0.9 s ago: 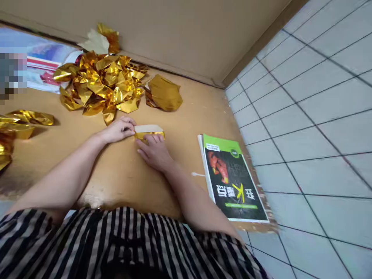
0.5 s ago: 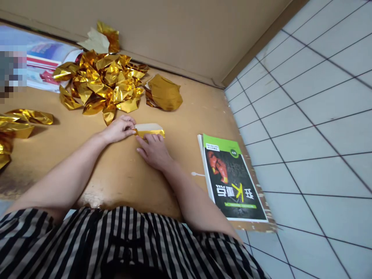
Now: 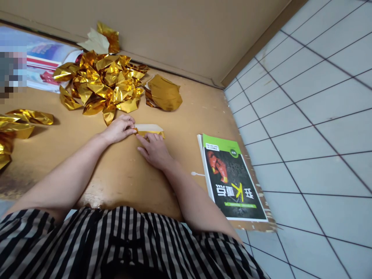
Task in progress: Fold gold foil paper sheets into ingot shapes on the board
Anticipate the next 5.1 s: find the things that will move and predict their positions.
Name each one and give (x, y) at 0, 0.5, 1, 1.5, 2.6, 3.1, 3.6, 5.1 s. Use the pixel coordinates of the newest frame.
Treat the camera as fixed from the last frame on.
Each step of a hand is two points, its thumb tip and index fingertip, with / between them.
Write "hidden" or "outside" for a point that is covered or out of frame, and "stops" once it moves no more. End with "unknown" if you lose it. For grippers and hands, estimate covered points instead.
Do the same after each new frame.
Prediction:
left hand: (135, 130)/(132, 132) (136, 130)/(130, 132) (137, 131)/(131, 130) (132, 126)/(130, 127) (138, 134)/(137, 136) (139, 134)/(139, 137) (140, 137)/(139, 139) (147, 153)/(153, 142)
right hand: (137, 147)/(134, 135) (140, 144)/(136, 138) (138, 146)/(135, 138) (139, 146)/(135, 139) (140, 146)/(136, 140) (164, 140)/(157, 136) (159, 140)/(156, 145) (156, 136)/(157, 137)

